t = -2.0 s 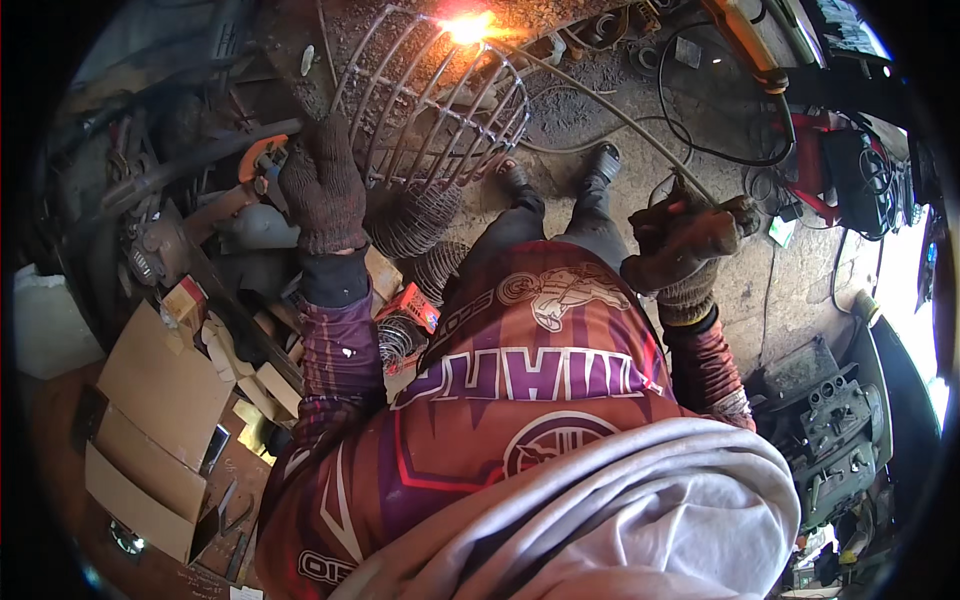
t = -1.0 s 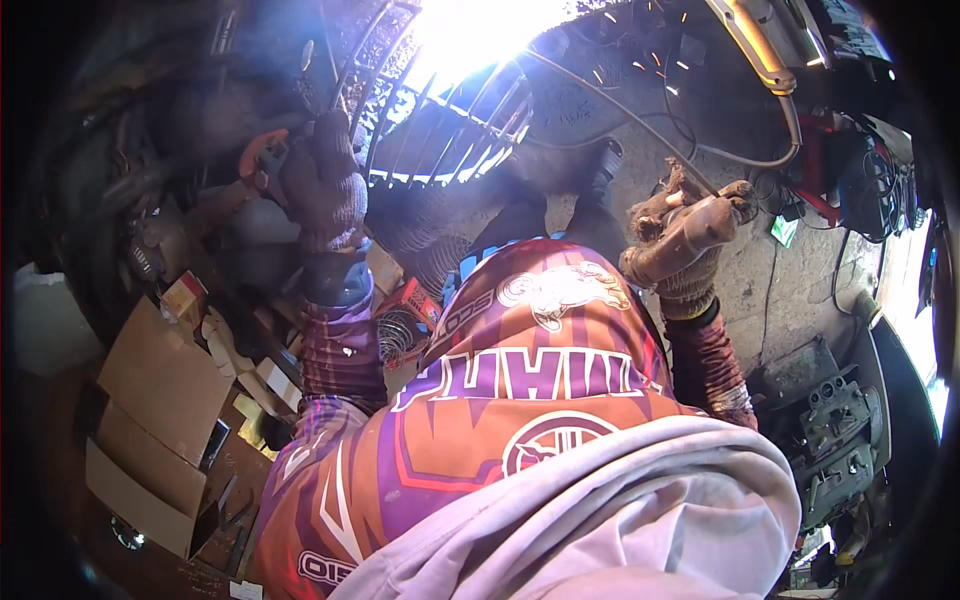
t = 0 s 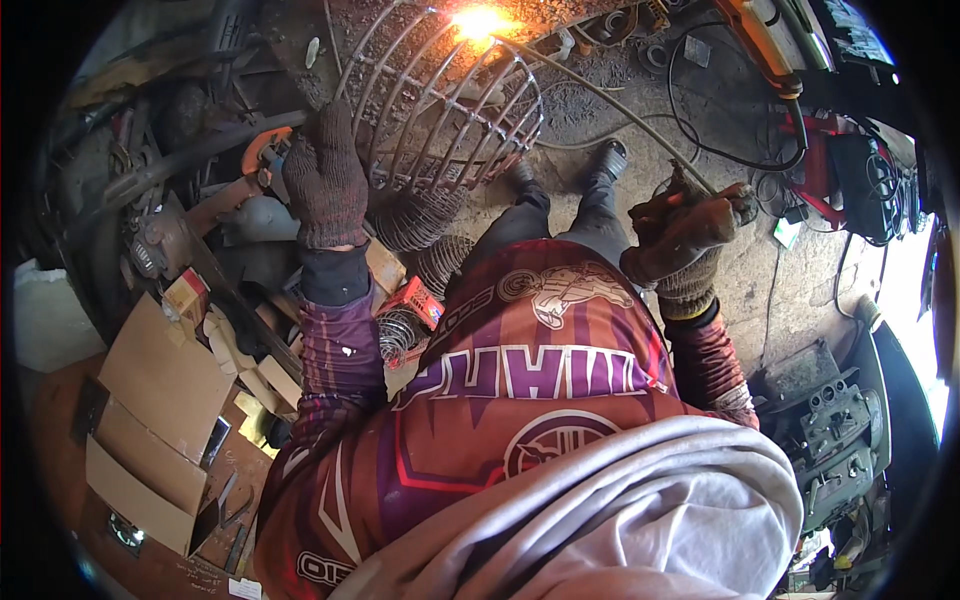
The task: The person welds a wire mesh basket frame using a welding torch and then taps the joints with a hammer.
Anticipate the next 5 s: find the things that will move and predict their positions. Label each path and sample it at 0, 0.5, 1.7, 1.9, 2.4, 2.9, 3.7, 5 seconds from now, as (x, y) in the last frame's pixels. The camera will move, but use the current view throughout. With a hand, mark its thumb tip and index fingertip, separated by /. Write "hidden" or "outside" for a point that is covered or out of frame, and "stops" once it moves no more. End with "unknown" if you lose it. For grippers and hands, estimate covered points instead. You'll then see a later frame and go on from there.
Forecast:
curved wire basket frame: (438, 96) (442, 108) (446, 120) (446, 119) (443, 118) (443, 123) (445, 116) (447, 113)
left hand: (327, 125)/(318, 109) (341, 121)/(332, 103) (332, 139)/(330, 88) (317, 130)/(328, 84) (322, 136)/(326, 87) (323, 135)/(322, 87) (328, 141)/(329, 92) (329, 144)/(333, 92)
right hand: (656, 209)/(659, 203) (662, 221)/(662, 201) (644, 222)/(663, 199) (643, 232)/(669, 204) (637, 229)/(653, 203) (635, 229)/(653, 208) (640, 231)/(658, 204) (654, 228)/(667, 209)

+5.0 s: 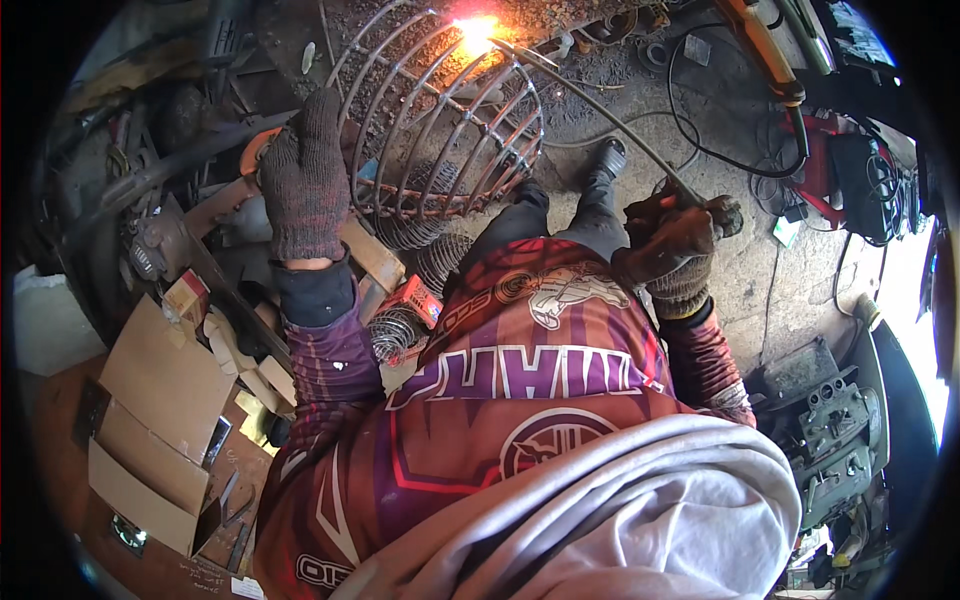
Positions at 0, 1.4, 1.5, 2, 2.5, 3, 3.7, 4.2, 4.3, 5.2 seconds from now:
curved wire basket frame: (437, 111) (439, 109) (444, 105) (432, 98) (419, 127) (408, 139) (381, 110) (389, 105) (400, 102) (406, 101)
welding electrode holder with rod: (674, 243) (695, 232) (697, 234) (700, 237) (709, 231) (708, 227) (691, 236) (678, 237) stops
left hand: (322, 143)/(325, 93) (340, 124)/(332, 120) (344, 122)/(339, 118) (348, 139)/(334, 135) (321, 169)/(325, 170) (294, 179)/(308, 173) (294, 151)/(298, 154) (325, 149)/(312, 166) (331, 146)/(316, 161) (342, 146)/(320, 162)
right hand: (645, 222)/(658, 203) (661, 215)/(662, 203) (663, 212)/(662, 200) (678, 216)/(671, 204) (659, 230)/(675, 201) (664, 216)/(672, 195) (640, 224)/(656, 205) (633, 221)/(645, 200) (636, 222)/(650, 199) (642, 214)/(655, 192)

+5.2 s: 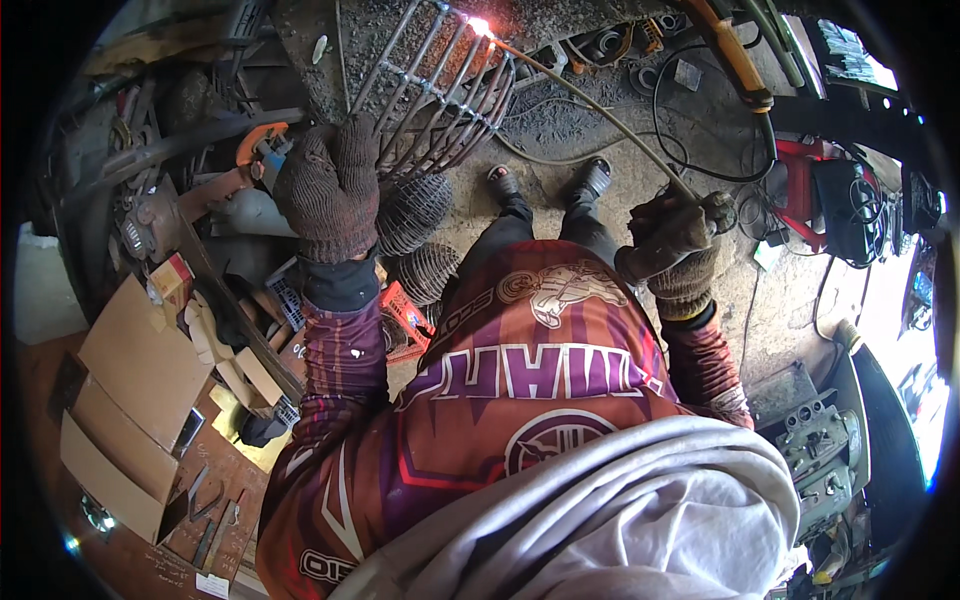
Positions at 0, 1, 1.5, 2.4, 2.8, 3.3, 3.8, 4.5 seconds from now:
welding electrode holder with rod: (674, 240) (670, 239) (670, 239) (670, 239) (670, 233) (668, 232) (666, 231) (657, 227)
left hand: (368, 122)/(342, 137) (359, 122)/(337, 131) (361, 113)/(350, 130) (355, 117)/(344, 128) (331, 138)/(344, 141) (346, 117)/(339, 110) (340, 127)/(330, 111) (341, 114)/(340, 122)
right hand: (640, 221)/(655, 200) (636, 224)/(648, 206) (636, 224)/(649, 200) (631, 221)/(653, 201) (634, 222)/(646, 194) (667, 205)/(648, 187) (648, 209)/(645, 200) (624, 215)/(642, 187)

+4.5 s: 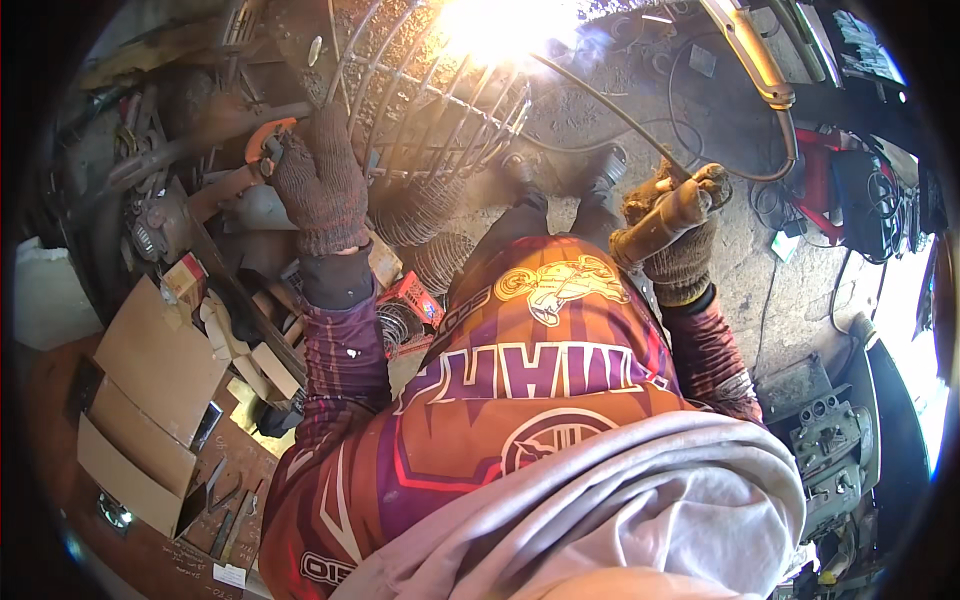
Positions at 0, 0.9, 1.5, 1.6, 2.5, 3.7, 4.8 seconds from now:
curved wire basket frame: (434, 90) (439, 100) (441, 109) (440, 110) (451, 113) stops
left hand: (332, 112)/(333, 119) (340, 124)/(325, 95) (329, 138)/(327, 101) (325, 140)/(327, 111) (330, 133)/(338, 77) (329, 127)/(339, 81) (335, 127)/(329, 87)
right hand: (633, 205)/(652, 176) (636, 203)/(655, 185) (624, 210)/(644, 177) (624, 210)/(642, 177) (643, 206)/(651, 191) (659, 212)/(658, 196) (631, 219)/(651, 181)

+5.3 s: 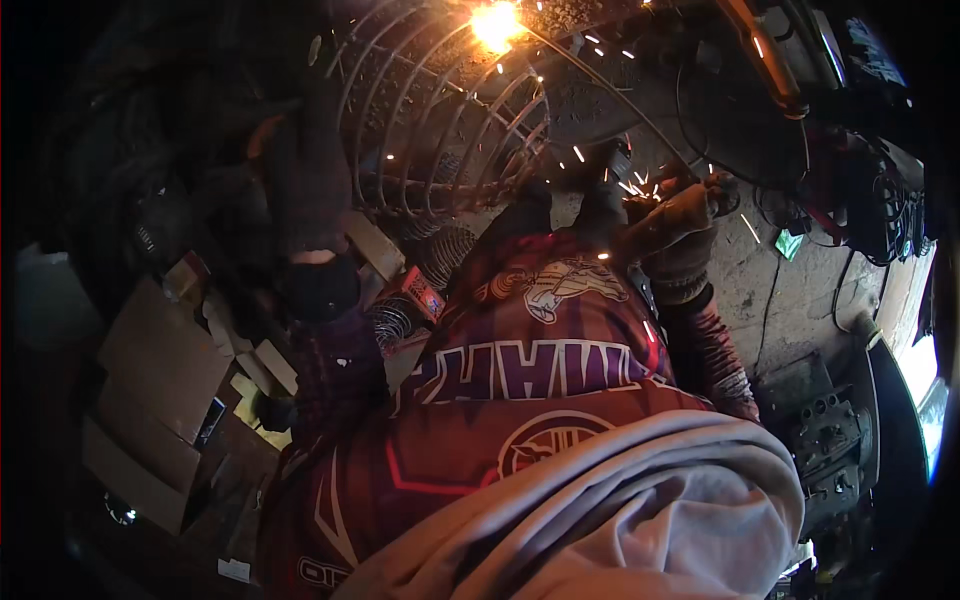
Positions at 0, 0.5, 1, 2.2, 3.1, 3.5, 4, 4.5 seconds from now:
curved wire basket frame: (444, 108) (441, 98) (440, 98) hidden (446, 85) stops
left hand: (318, 134)/(328, 82) (336, 128)/(323, 95) (338, 131)/(328, 93) (342, 111)/(335, 109) (351, 101)/(336, 102) (349, 105)/(329, 93) (348, 107)/(330, 100) (349, 113)/(340, 88)
right hand: (636, 206)/(662, 174) (635, 200)/(649, 181) (638, 196)/(653, 176) (637, 211)/(651, 191) (662, 196)/(664, 193) (643, 205)/(655, 182) (637, 211)/(659, 172) (652, 202)/(664, 184)

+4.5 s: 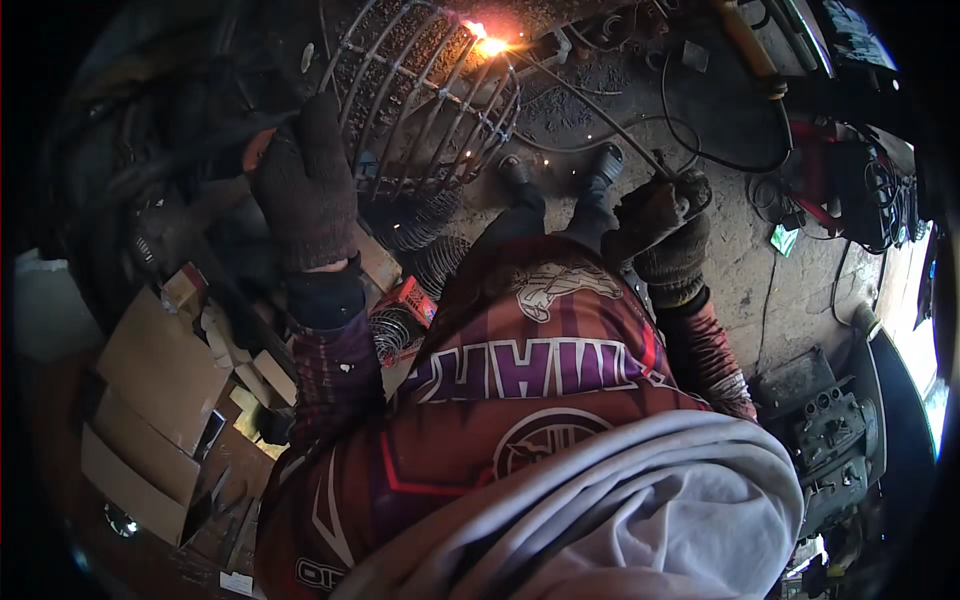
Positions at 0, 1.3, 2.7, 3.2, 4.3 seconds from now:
curved wire basket frame: (423, 94) (430, 94) (433, 104) (431, 107) (438, 115)
left hand: (329, 127)/(319, 103) (339, 111)/(322, 105) (316, 137)/(322, 97) (331, 138)/(324, 108) (317, 147)/(327, 98)
right hand: (636, 203)/(647, 184) (634, 201)/(650, 167) (638, 203)/(649, 167) (619, 213)/(637, 170) (637, 204)/(648, 177)

